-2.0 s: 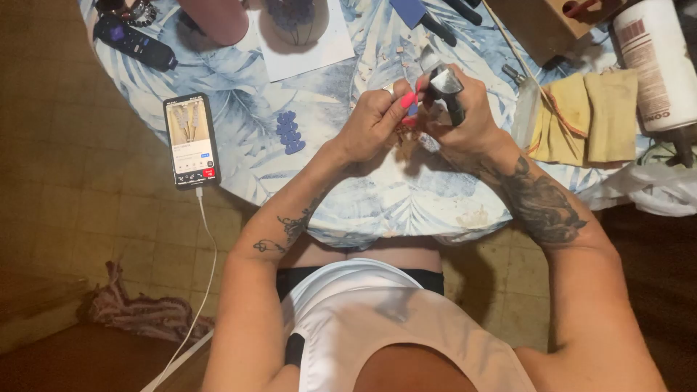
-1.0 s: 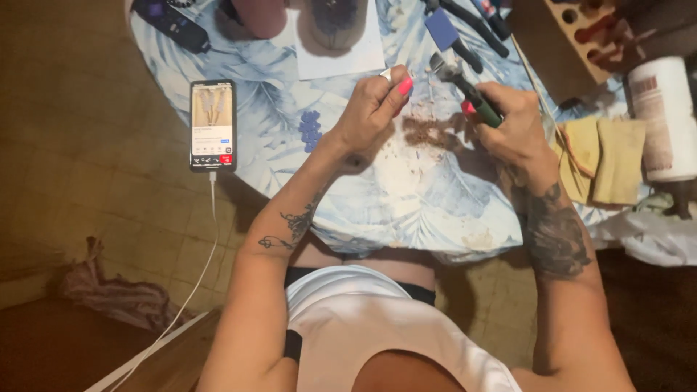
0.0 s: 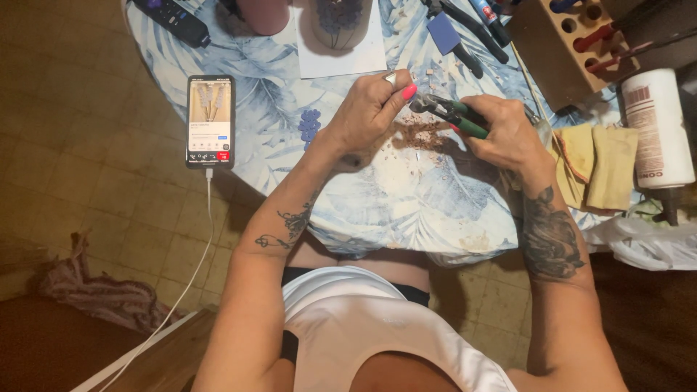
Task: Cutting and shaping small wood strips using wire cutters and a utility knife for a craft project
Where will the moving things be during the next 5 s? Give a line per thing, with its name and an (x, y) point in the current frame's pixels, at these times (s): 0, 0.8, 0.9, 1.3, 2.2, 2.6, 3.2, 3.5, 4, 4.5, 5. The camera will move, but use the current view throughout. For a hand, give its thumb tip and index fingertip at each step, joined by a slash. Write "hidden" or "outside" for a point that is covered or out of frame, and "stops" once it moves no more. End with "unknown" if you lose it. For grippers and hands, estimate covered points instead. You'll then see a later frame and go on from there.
green-handled tile nippers: (450, 112) (450, 112) (451, 113) (452, 113) (450, 113) (451, 114) (451, 114) (450, 115) (453, 114) (484, 77) (488, 74)
small blue tile piece: (413, 99) (413, 100) (414, 100) (414, 101) (414, 100) (414, 101) (414, 102) (414, 104) (413, 101) (421, 99) (429, 98)
left hand: (411, 88)/(392, 107) (412, 88)/(389, 108) (412, 88)/(391, 108) (413, 89)/(392, 109) (413, 89)/(390, 109) (412, 90)/(390, 110) (411, 94)/(391, 113) (411, 96)/(391, 113) (412, 92)/(391, 114) (436, 110)/(433, 111) (422, 87)/(436, 96)
right hand: (460, 128)/(458, 112) (460, 128)/(457, 112) (459, 128)/(457, 113) (464, 126)/(460, 117) (460, 126)/(458, 114) (460, 126)/(457, 113) (467, 127)/(460, 117) (461, 127)/(461, 120) (464, 126)/(462, 122) (477, 93)/(481, 87) (484, 99)/(486, 84)

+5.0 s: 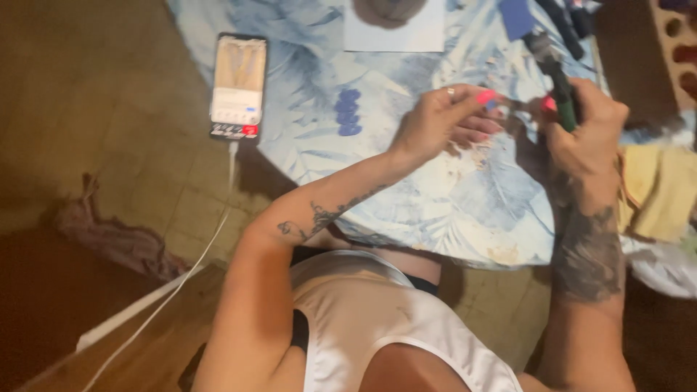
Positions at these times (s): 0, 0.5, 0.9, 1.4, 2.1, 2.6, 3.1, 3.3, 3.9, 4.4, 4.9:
green-handled tile nippers: (559, 81) (562, 84) (560, 95) (571, 118) (564, 122) (546, 132) (542, 132) (549, 117) (510, 112) stops
small blue tile piece: (491, 106) (492, 108) (497, 110) (502, 121) (510, 120) (513, 127) (519, 127) (512, 120) (488, 97) (489, 105) (485, 105)
left hand: (488, 94)/(498, 103) (485, 102)/(500, 102) (489, 113)/(504, 105) (491, 123)/(508, 116) (505, 122)/(516, 113) (512, 126)/(516, 111) (521, 127)/(515, 141) (508, 113)/(489, 135) (483, 91)/(473, 111) (487, 95)/(473, 116) (477, 96)/(465, 119)
right hand: (547, 108)/(553, 91) (555, 117)/(557, 94) (547, 111)/(547, 103) (536, 130)/(543, 126) (514, 130)/(532, 110) (514, 129)/(534, 110) (520, 134)/(531, 112) (539, 126)/(538, 114) (515, 142)/(521, 113) (516, 139)/(521, 117) (515, 142)/(522, 121)

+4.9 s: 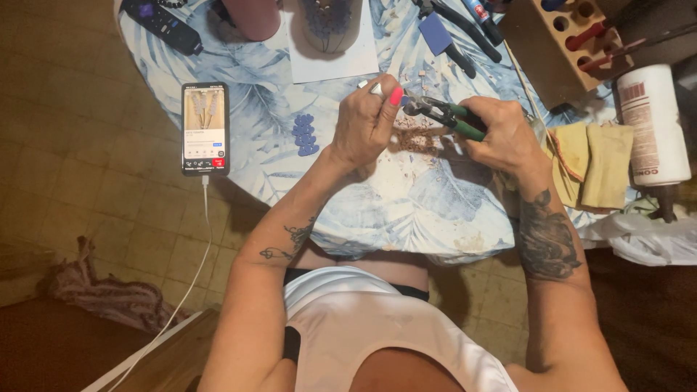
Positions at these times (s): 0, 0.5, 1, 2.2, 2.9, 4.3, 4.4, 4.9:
left hand: (394, 93)/(393, 116) (398, 93)/(394, 113) (398, 95)/(395, 113) (404, 105)/(401, 116) stops
right hand: (455, 135)/(456, 115) (457, 135)/(454, 113) (455, 137)/(458, 118) (463, 142)/(457, 118) (470, 137)/(463, 125) stops

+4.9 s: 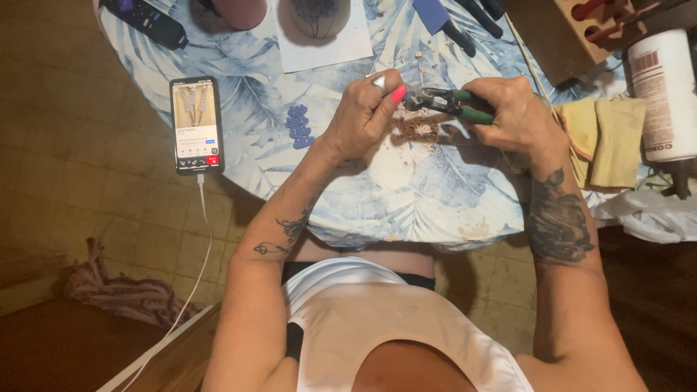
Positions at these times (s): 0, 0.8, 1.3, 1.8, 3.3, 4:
green-handled tile nippers: (450, 102) (452, 104) (452, 108) (452, 109) (503, 119) (487, 153)
small blue tile piece: (405, 98) (406, 101) (407, 106) (407, 106) hidden (385, 161)
left hand: (400, 89)/(380, 111) (401, 91)/(379, 115) (404, 97)/(385, 117) (404, 97)/(383, 115) (410, 96)/(397, 118) (376, 164)/(384, 176)
right hand: (473, 117)/(467, 107) (473, 116)/(466, 107) (475, 118)/(467, 108) (477, 121)/(461, 103) (490, 150)/(529, 117) (424, 177)/(427, 150)

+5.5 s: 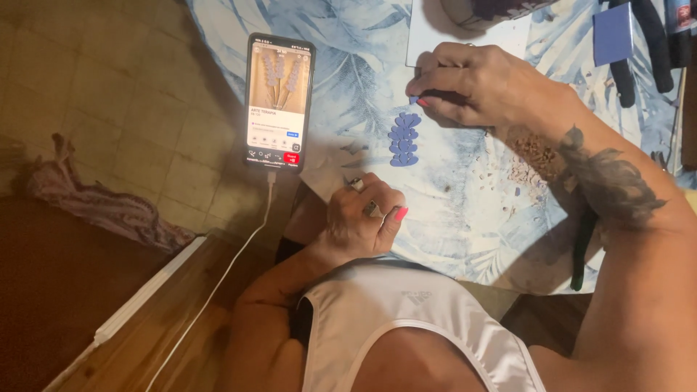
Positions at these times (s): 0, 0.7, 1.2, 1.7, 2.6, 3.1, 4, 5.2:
left hand: (401, 210)/(396, 203) (400, 206)/(396, 203) (400, 206)/(396, 203) (401, 206)/(397, 203) (401, 218)/(397, 208) (461, 309)/(441, 288) (423, 340)/(429, 299) (469, 291)/(483, 286)
right hand: (427, 101)/(411, 89) (421, 104)/(406, 93) (416, 109)/(402, 95) (415, 108)/(404, 96) (425, 115)/(407, 92) (553, 224)/(551, 204) (460, 283)/(475, 197) (601, 129)/(598, 143)

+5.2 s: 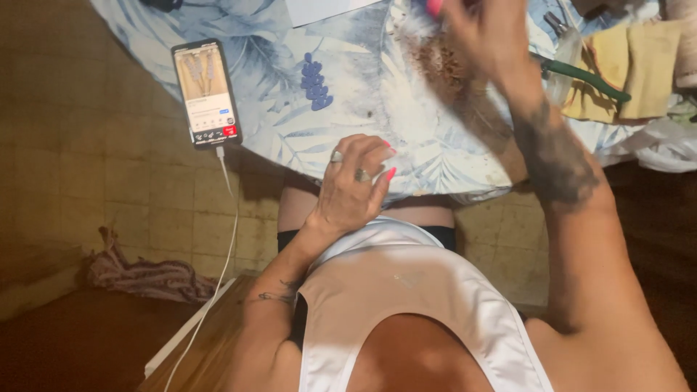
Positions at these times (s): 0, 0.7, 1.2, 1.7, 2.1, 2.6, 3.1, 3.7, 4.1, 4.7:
clear-handled glass cutter: (564, 52) (564, 52) (560, 76) (509, 108) (451, 144) (448, 145) (445, 146) (442, 149) (436, 147) (430, 147)
left hand: (390, 168)/(391, 151) (389, 163)/(388, 141) (410, 166)/(403, 139) (426, 196)/(415, 136) (404, 194)/(384, 136) (407, 192)/(383, 138) (402, 193)/(382, 137) (397, 204)/(379, 138) stops
right hand: outside/(452, 6) (573, 29)/(596, 59) (577, 40)/(638, 25) (626, 33)/(616, 56) (463, 164)/(459, 138) (456, 162)/(463, 146) (452, 161)/(464, 146) (449, 164)/(468, 149) (448, 163)/(468, 147) (445, 163)/(460, 147)

